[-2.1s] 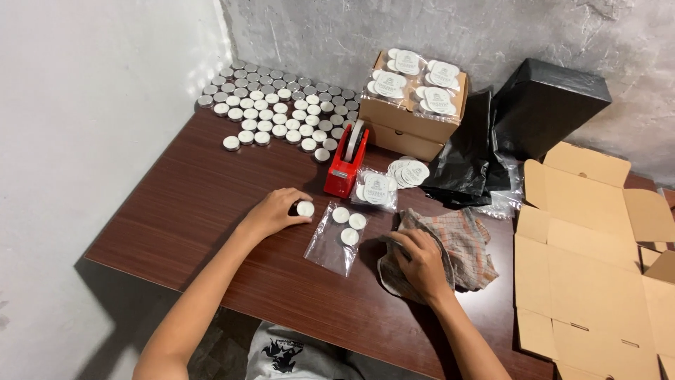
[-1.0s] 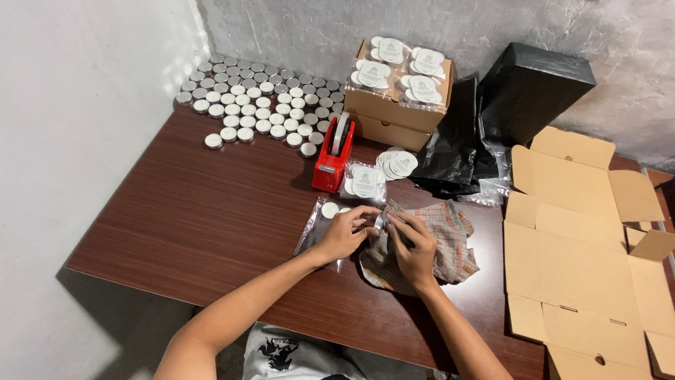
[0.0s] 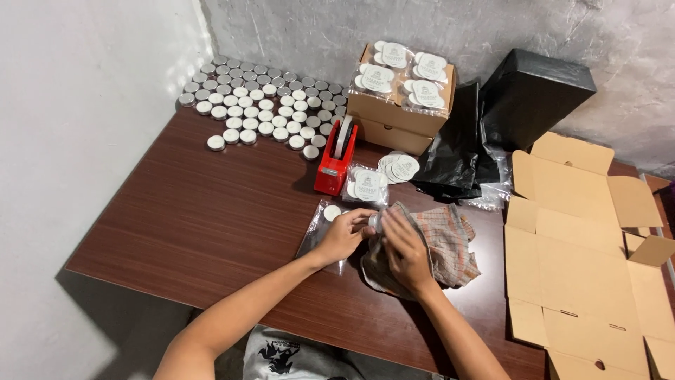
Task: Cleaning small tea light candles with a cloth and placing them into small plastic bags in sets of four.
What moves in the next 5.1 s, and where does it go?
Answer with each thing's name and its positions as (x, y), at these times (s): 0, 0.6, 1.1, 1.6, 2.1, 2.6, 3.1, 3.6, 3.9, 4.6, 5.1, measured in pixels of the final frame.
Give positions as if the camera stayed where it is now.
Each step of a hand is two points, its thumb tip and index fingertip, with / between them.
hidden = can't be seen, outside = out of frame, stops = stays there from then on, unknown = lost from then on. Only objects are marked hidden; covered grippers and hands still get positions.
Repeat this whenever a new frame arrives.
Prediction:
left hand: (376, 227)/(379, 211) (376, 228)/(379, 211) (378, 233)/(380, 214) (377, 233)/(378, 214) (378, 233)/(379, 215) (380, 235)/(376, 222) stops
right hand: (384, 233)/(379, 219) (381, 240)/(370, 230) (380, 237)/(372, 233) (385, 234)/(379, 234) (381, 233)/(381, 216) (378, 239)/(374, 225) (378, 239)/(377, 227) (381, 239)/(378, 227) (387, 237)/(384, 222) stops

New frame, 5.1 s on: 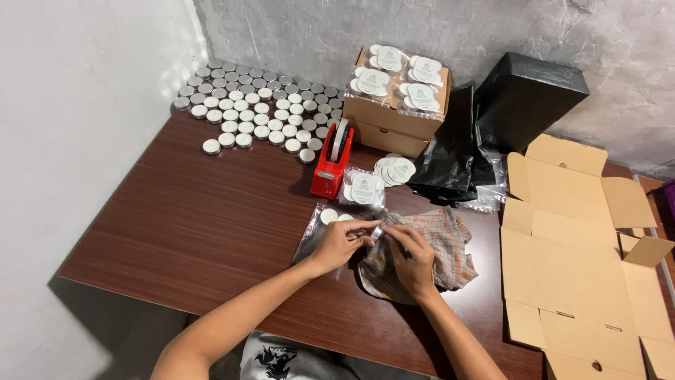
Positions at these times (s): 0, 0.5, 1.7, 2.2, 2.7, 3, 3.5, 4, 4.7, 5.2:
white tea light candle: (377, 233) (375, 233) (372, 218) (365, 226) (382, 232) stops
left hand: (378, 243)/(378, 225) (377, 241)/(379, 222) (379, 250)/(370, 250) (362, 238)/(365, 223) (381, 241)/(381, 218) (383, 241)/(382, 223) (380, 242)/(381, 223) (379, 237)/(377, 220) stops
right hand: (388, 233)/(382, 227) (382, 236)/(375, 234) (385, 244)/(382, 236) (390, 239)/(387, 233) (394, 231)/(391, 225) (388, 236)/(382, 235) (384, 240)/(377, 235) (389, 238)/(386, 241) (380, 241)/(376, 242) (386, 240)/(387, 234)

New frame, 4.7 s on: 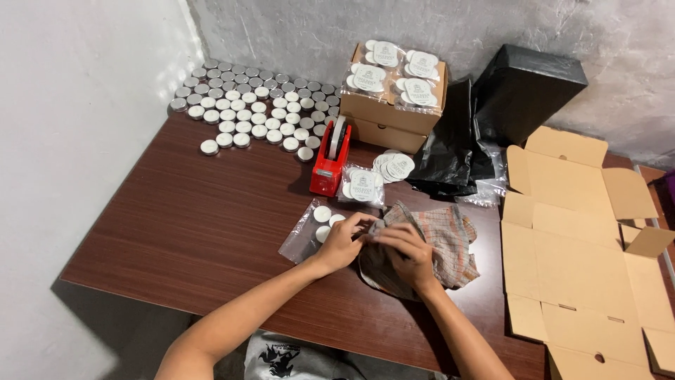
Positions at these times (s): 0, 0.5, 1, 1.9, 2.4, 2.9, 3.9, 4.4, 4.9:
right hand: (379, 237)/(375, 239) (386, 236)/(386, 231) (391, 227)/(388, 222) (407, 220)/(406, 218) (389, 229)/(384, 223) (382, 238)/(383, 236) (385, 235)/(387, 213) (390, 230)/(393, 226) (392, 232)/(380, 226)

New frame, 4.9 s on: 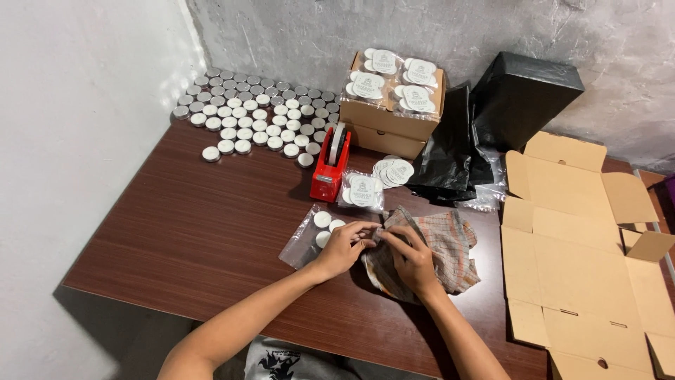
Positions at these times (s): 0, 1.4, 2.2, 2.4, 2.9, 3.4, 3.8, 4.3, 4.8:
white tea light candle: (377, 234) (376, 236) (365, 243) (366, 250) (378, 243) (363, 253) (364, 251) (366, 250) (342, 280)
small clear plastic bag with tea lights: (313, 239) (313, 239) (313, 239) (328, 248) (346, 253) stops
left hand: (379, 240)/(381, 224) (371, 242)/(379, 227) (365, 256)/(365, 220) (351, 248)/(350, 228) (343, 285)/(344, 236) (320, 276)/(315, 270) (318, 275)/(314, 269) (324, 272)/(318, 268) (321, 270)/(321, 266)
right hand: (391, 237)/(379, 231) (382, 243)/(377, 244) (375, 252)/(371, 247) (374, 257)/(374, 252) (384, 251)/(386, 243) (368, 262)/(368, 256) (372, 259)/(372, 253) (374, 257)/(375, 251) (350, 289)/(352, 284)

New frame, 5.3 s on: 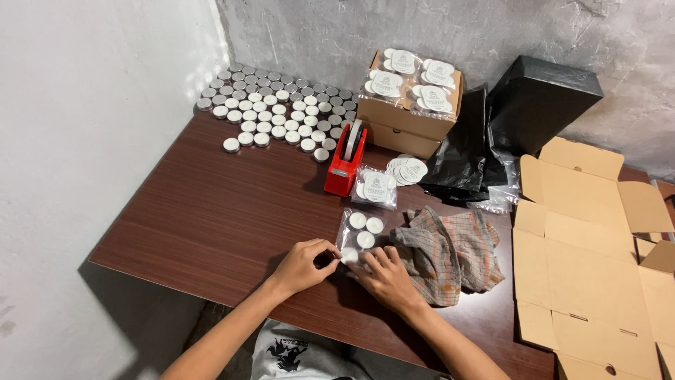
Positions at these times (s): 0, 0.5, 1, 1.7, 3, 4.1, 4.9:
white tea light candle: (349, 255) (350, 233) (350, 235) (338, 237) (340, 232) stops
left hand: (337, 259)/(339, 255) (338, 262)/(337, 257) (341, 263)/(336, 259) (342, 267)/(349, 233) (340, 267)/(345, 225) (327, 252)/(332, 247) (336, 266)/(335, 258)
right hand: (351, 268)/(353, 264) (350, 272)/(357, 270) (367, 252)/(378, 227) (359, 258)/(372, 222) (359, 267)/(367, 227) (383, 251)/(378, 246) (408, 176)/(411, 171)

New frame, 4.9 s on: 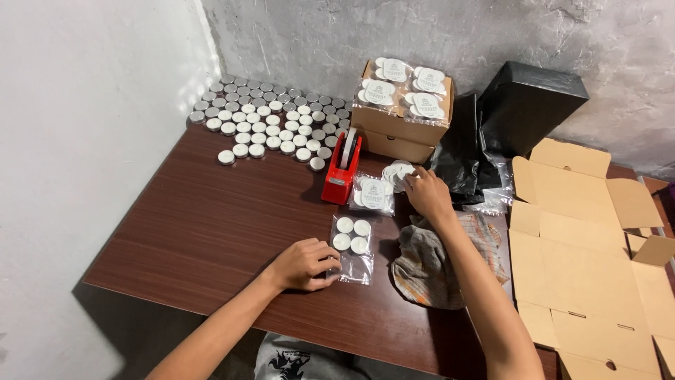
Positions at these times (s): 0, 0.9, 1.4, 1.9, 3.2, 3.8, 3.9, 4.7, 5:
white tea light candle: (342, 242) (342, 242) (342, 242) (342, 242) (342, 242) (351, 266) (352, 263) (350, 251) (352, 252)
small clear plastic bag with tea lights: (351, 248) (350, 250) (350, 246) (351, 244) (349, 244) (361, 273) (360, 270) (357, 260) (360, 260)
white printed paper label: (405, 175) (348, 276) (354, 254) (353, 238) (351, 231) hidden hidden hidden hidden
left hand: (337, 275)/(336, 268) (340, 268)/(338, 263) (341, 271)/(339, 266) (342, 272)/(342, 268) (321, 261)/(328, 259) (340, 242)/(342, 238) (341, 242)/(343, 240) (344, 234)/(348, 231) (347, 237)/(348, 231)
right hand: (405, 182)/(407, 177) (350, 299)/(345, 293) (353, 280)/(349, 274) (358, 266)/(351, 253) (367, 266)/(368, 265) (389, 249)/(391, 247) (386, 247)/(390, 247) (388, 243)/(385, 239) (388, 243)/(387, 234)

